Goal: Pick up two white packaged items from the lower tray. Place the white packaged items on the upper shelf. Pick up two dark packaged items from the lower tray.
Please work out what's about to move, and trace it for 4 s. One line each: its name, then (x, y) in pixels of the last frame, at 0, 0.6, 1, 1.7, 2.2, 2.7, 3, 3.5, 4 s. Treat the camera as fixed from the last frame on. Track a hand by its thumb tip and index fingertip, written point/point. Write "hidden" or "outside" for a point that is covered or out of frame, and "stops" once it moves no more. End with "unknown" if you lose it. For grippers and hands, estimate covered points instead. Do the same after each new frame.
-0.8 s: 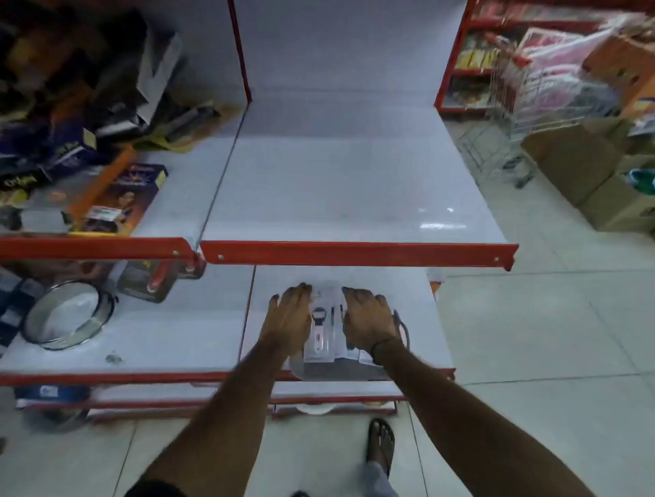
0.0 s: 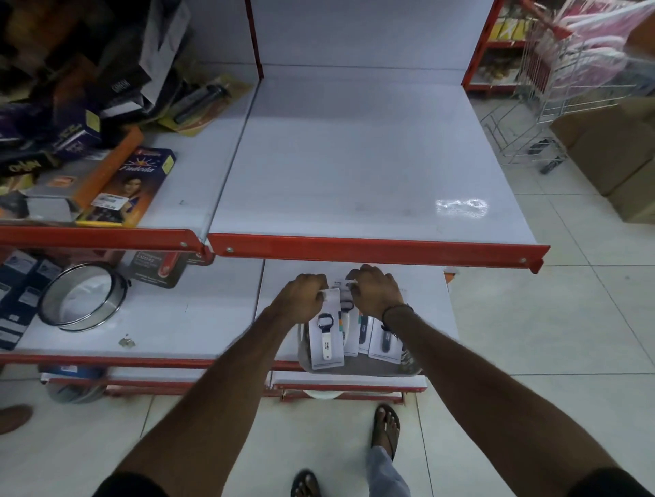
packaged white bottle opener: (325, 330) (302, 278) (301, 174) (304, 200) stops
packaged white bottle opener: (347, 317) (385, 300) (381, 166) (352, 199) (350, 205) (350, 205) (350, 205) (350, 205) hidden
packaged dark bottle opener: (363, 330) (363, 330) (363, 330) (363, 330) (363, 330) (363, 330) (366, 321) (361, 323) (418, 205)
packaged dark bottle opener: (386, 338) (386, 338) (386, 338) (386, 338) (386, 338) (386, 338) (389, 325) (392, 326) (490, 217)
left hand: (319, 294)/(321, 292) (290, 220)/(308, 212) (292, 108)/(309, 116) (290, 161)/(301, 148) (343, 297)/(352, 292) (360, 309)/(369, 278) (374, 290)/(380, 272) (356, 317)/(366, 292) (397, 150)/(421, 129)
right hand: (354, 285)/(349, 275) (402, 254)/(389, 241) (404, 101)/(391, 97) (364, 154)/(350, 142) (388, 288)/(380, 290) (399, 306)/(402, 276) (397, 291)/(395, 280) (402, 304)/(395, 292) (519, 150)/(505, 145)

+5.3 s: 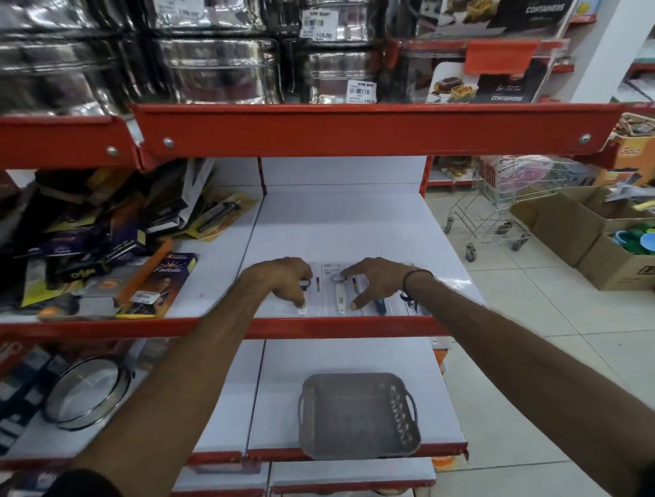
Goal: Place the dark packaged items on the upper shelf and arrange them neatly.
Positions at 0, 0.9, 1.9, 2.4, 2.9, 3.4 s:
packaged white bottle opener: (301, 293) (313, 286) stops
packaged white bottle opener: (339, 290) (338, 292) (339, 305) (339, 305) (339, 305) hidden
packaged dark bottle opener: (412, 301) (412, 301) (421, 290) (413, 290) stops
left hand: (305, 303)/(308, 272) (341, 304)/(339, 275) (375, 308)/(366, 280) (374, 309)/(365, 280) (372, 308)/(365, 280) (375, 299)/(370, 270)
right hand: (349, 306)/(342, 273) (383, 305)/(372, 270) (424, 307)/(409, 273) (420, 309)/(400, 274) (414, 308)/(395, 273) (406, 292)/(396, 262)

